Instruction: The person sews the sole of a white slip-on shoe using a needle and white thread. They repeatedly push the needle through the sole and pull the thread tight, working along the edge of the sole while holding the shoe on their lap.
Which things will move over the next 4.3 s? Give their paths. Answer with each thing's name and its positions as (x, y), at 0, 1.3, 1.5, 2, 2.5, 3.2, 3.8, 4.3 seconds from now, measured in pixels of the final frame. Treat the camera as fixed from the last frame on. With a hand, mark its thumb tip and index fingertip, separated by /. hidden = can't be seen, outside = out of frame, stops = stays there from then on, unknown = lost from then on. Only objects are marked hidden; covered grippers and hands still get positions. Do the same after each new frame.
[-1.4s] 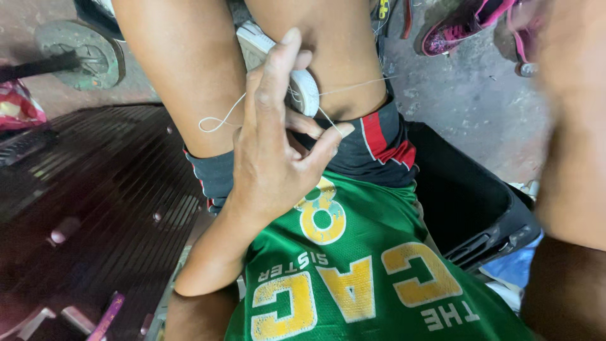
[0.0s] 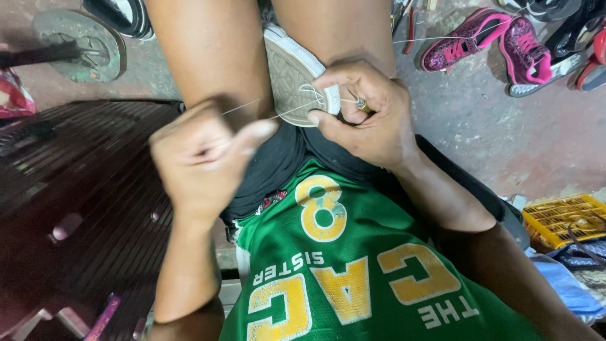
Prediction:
white slip-on shoe: (295, 76) (305, 74) (299, 73) (307, 77) (306, 74) (305, 71) (303, 70) (305, 62)
stitching awl with yellow-brown handle: (362, 104) (394, 93) (399, 95) (407, 99) (387, 54) (376, 102) (363, 110) (364, 94)
white thread: (294, 107) (237, 84) (260, 79) (324, 99) (263, 40) (260, 34) stops
left hand: (268, 125)/(213, 158) (310, 103)/(285, 129) (289, 92)/(272, 119) (302, 112)/(291, 105) (317, 112)/(267, 126) (340, 118)/(292, 100) (340, 120)/(293, 102) (337, 113)/(297, 90)
right hand: (316, 118)/(321, 85) (340, 143)/(365, 50) (315, 122)/(317, 65) (371, 105)/(380, 102) (376, 64)/(379, 82) (385, 92)/(366, 85) (368, 109)/(343, 96) (374, 86)/(358, 84)

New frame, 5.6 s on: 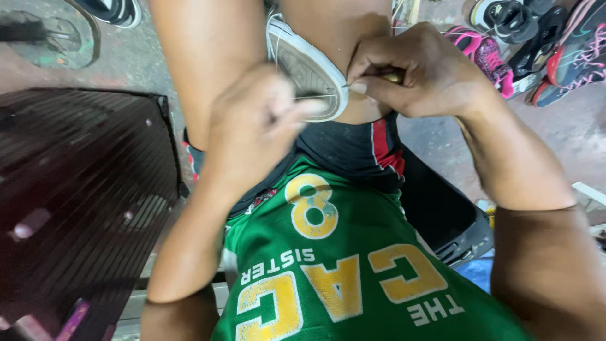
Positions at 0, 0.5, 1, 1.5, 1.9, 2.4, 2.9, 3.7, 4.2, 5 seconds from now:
white slip-on shoe: (305, 71) (296, 71) (315, 79) (314, 88) (310, 87) (307, 94) (299, 92) (300, 85) (306, 86) (318, 76)
stitching awl with yellow-brown handle: (381, 79) (395, 86) (407, 96) (405, 104) (388, 106) (358, 120) (339, 120) (346, 105) (366, 117) (402, 138)
white thread: (311, 97) (288, 94) (319, 97) (348, 112) (328, 119) (307, 121) (312, 123) (322, 114) (345, 113) (359, 132)
left hand: (305, 106)/(273, 104) (269, 118)/(254, 82) (306, 124)/(262, 67) (328, 120)/(324, 114) (308, 131)/(302, 122) (262, 124)/(276, 127) (310, 126)/(309, 119) (321, 123)/(304, 110) (346, 132)/(315, 97) (330, 127)/(330, 74)
right hand: (359, 86)/(359, 81) (377, 88)/(383, 88) (394, 93)/(392, 95) (379, 106)/(377, 105) (366, 107)/(366, 99) (357, 125)/(355, 118) (351, 122)/(346, 117) (343, 119)/(380, 110) (387, 109)/(422, 114) (371, 151)/(375, 145)

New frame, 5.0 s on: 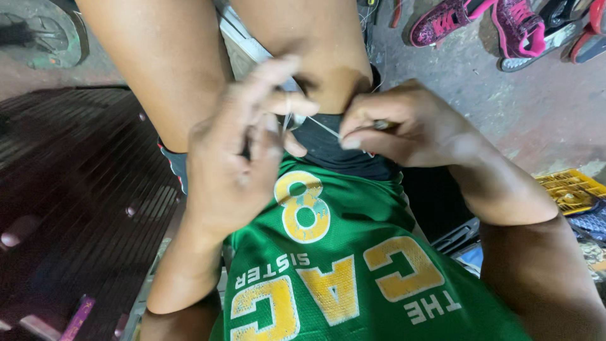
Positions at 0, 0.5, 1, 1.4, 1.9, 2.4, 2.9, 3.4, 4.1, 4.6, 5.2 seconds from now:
white slip-on shoe: (260, 64) (250, 76) (254, 73) (259, 63) (252, 78) (248, 78) (252, 70) (257, 76) stops
stitching awl with yellow-brown handle: (381, 124) (382, 112) (383, 98) (385, 85) (335, 115) (326, 111) (321, 100) (332, 100) (346, 100) (341, 56) (329, 82)
white thread: (320, 125) (310, 104) (299, 114) (305, 91) (272, 117) (250, 117) (188, 117) (240, 120) (262, 109) (163, 89) (216, 87)
left hand: (282, 123)/(274, 60) (330, 144)/(275, 54) (332, 138)/(259, 50) (260, 114)/(252, 86) (259, 130)/(248, 125) (242, 127)/(219, 123) (88, 129)/(74, 168) (272, 121)/(242, 109) (228, 114)/(219, 134) (282, 111)/(248, 117) (289, 121)/(239, 60)
right hand: (345, 142)/(350, 135) (381, 31)/(382, 24) unknown

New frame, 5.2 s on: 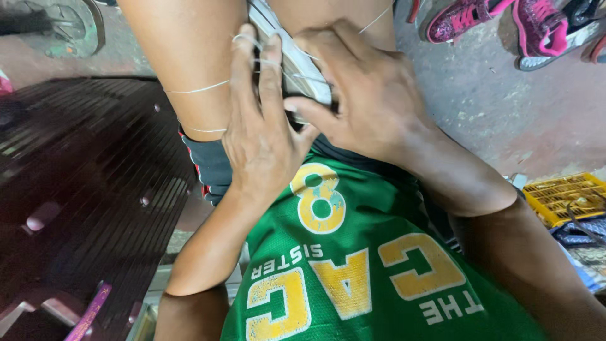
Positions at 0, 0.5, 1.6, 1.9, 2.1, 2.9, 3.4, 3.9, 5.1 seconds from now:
white slip-on shoe: (289, 62) (285, 41) (288, 1) outside (285, 3) outside outside outside outside
stitching awl with yellow-brown handle: (367, 69) (356, 90) (368, 96) (367, 94) (367, 98) (357, 62) (370, 52) (395, 38) (381, 24)
white thread: (256, 71) (255, 73) (306, 57) stops
left hand: (315, 111)/(273, 46) (287, 77)/(257, 36) (337, 80)/outside (336, 78)/outside (329, 78)/outside (322, 79)/outside (332, 76)/outside (340, 70)/outside (336, 66)/outside
right hand: (301, 95)/(312, 40) (291, 90)/(335, 36) (367, 91)/(350, 69) (365, 91)/(345, 70) (365, 95)/(344, 73) (374, 73)/(349, 50) (369, 48)/(354, 36) (360, 44)/(366, 39) (342, 44)/(354, 34)

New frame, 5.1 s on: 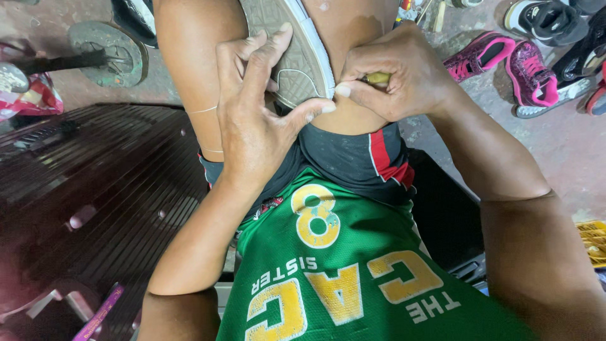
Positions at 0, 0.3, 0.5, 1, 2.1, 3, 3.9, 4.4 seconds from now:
white slip-on shoe: (292, 47) (295, 49) (292, 54) (293, 60) (292, 59) (288, 75) (289, 58) (293, 64)
stitching awl with yellow-brown handle: (371, 80) (372, 83) (378, 90) (377, 97) (344, 100) (335, 112) (345, 93) hidden
white thread: (298, 74) (298, 74) (284, 104) (268, 110) (252, 115) (248, 126) (315, 104) (338, 102)
left hand: (334, 109)/(280, 38) (333, 110)/(278, 34) (296, 132)/(261, 99) (232, 142)/(195, 110) (309, 110)/(305, 98) (308, 128)/(304, 124) (308, 108)/(295, 101) (336, 110)/(285, 73)
right hand: (341, 93)/(351, 86) (342, 94)/(352, 89) (351, 94)/(357, 93) (356, 102)/(352, 97) (350, 103)/(345, 95) (343, 115)/(337, 105) (335, 103)/(368, 94) (384, 93)/(420, 99)

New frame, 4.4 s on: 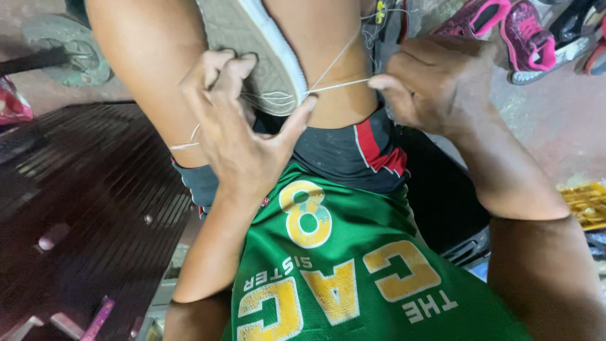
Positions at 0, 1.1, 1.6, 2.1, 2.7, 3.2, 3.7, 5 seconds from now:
stitching awl with yellow-brown handle: hidden (398, 118) hidden hidden (352, 108) (342, 108) (337, 106) (334, 104)
white thread: (317, 90) (334, 117) (331, 99) (317, 110) (290, 104) (288, 105) (283, 107) (282, 105)
left hand: (314, 100)/(248, 65) (308, 124)/(306, 73) (336, 133)/(297, 69) (334, 129)/(275, 52) (270, 116)/(252, 108) (262, 124)/(252, 117) (218, 125)/(218, 131) (234, 122)/(241, 117)
right hand: (368, 76)/(409, 79) (362, 125)/(367, 122) unknown

